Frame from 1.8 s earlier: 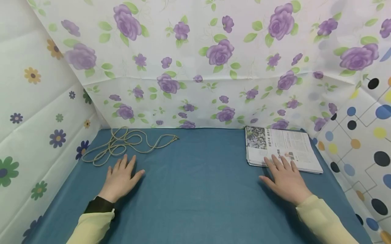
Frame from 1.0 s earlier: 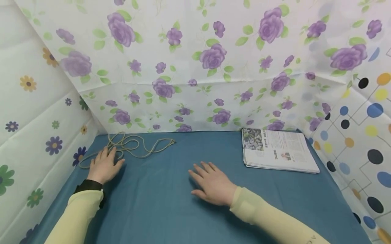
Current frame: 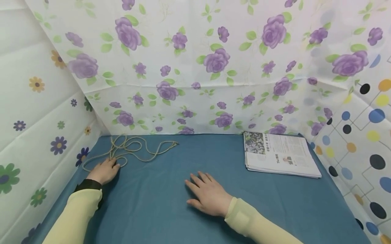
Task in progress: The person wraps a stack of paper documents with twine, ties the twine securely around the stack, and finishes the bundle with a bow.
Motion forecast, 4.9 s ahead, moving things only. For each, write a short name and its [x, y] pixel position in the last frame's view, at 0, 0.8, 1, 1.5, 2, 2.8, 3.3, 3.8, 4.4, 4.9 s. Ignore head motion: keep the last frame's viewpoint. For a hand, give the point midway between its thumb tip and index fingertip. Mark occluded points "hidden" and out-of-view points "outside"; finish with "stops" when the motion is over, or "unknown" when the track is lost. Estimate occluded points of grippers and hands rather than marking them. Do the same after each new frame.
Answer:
beige twine: [124, 150] [136, 155] [141, 157] [168, 163] [174, 171] [182, 175] [190, 179] [192, 182] [191, 183] [193, 176]
left hand: [118, 160] [137, 174] [145, 179] [172, 188] [166, 160] [143, 165] [126, 172] [133, 166] [171, 180] [160, 179]

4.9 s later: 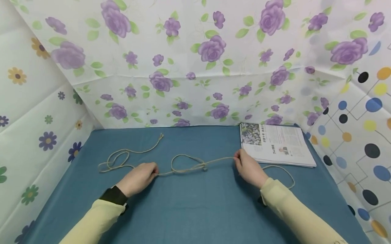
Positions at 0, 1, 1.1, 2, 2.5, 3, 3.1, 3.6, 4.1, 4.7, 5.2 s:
beige twine: [189, 169] [198, 171] [198, 171] [199, 169] [199, 168] [203, 171] [203, 171] [191, 171] [193, 173] [202, 174] [193, 174]
left hand: [156, 173] [174, 166] [184, 167] [188, 167] [184, 170] [196, 172] [193, 170] [169, 163] [166, 160] [201, 170] [174, 159]
right hand: [231, 158] [227, 160] [220, 161] [208, 167] [212, 166] [207, 167] [208, 167] [217, 167] [220, 169] [217, 171] [217, 172]

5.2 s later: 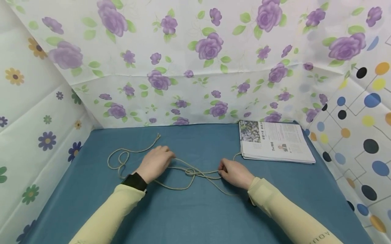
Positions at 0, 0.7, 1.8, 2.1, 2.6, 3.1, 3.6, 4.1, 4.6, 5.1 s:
beige twine: [192, 172] [191, 172] [191, 172] [187, 173] [186, 172] [180, 170] [184, 169] [189, 171] [192, 169] [193, 171]
left hand: [173, 158] [169, 153] [154, 147] [149, 141] [166, 149] [167, 175] [163, 181] [151, 172] [187, 172] [191, 171]
right hand: [216, 170] [216, 170] [217, 171] [218, 174] [217, 175] [187, 174] [201, 159] [223, 168] [201, 169] [199, 171]

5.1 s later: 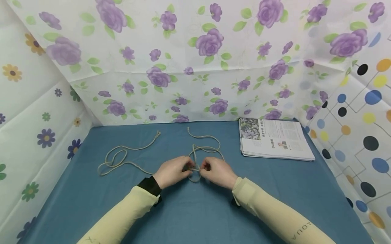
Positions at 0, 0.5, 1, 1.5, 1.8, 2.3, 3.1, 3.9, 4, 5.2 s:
left hand: [191, 169] [181, 160] [167, 160] [153, 160] [150, 159] [139, 159] [169, 163] [172, 166] [165, 164] [180, 162]
right hand: [199, 169] [204, 167] [222, 165] [245, 161] [253, 159] [266, 157] [225, 154] [225, 148] [238, 145] [235, 156]

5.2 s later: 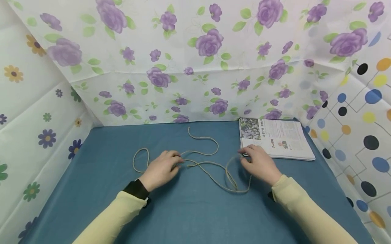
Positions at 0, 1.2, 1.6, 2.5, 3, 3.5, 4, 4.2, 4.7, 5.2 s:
beige twine: [199, 164] [193, 174] [195, 175] [195, 167] [196, 171] [195, 172] [193, 169] stops
left hand: [180, 162] [120, 166] [119, 163] [119, 164] [123, 172] [113, 172] [107, 171] [108, 168] [99, 169] [94, 171]
right hand: [235, 156] [253, 176] [264, 174] [268, 169] [274, 170] [282, 169] [287, 168] [287, 168] [288, 168] [295, 167]

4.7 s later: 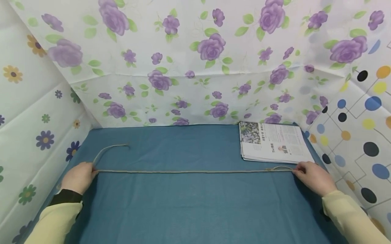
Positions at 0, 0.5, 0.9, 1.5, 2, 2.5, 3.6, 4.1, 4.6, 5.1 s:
stack of newspapers: [274, 142] [274, 142] [274, 142] [274, 142] [274, 142] [274, 142] hidden [272, 142] [272, 141] [259, 139]
left hand: [97, 172] [92, 174] [93, 175] [117, 159] [183, 164] [207, 171] [208, 174] [208, 176] [208, 176] [206, 160]
right hand: [288, 172] [295, 171] [300, 175] [292, 149] [292, 149] [289, 152] unknown

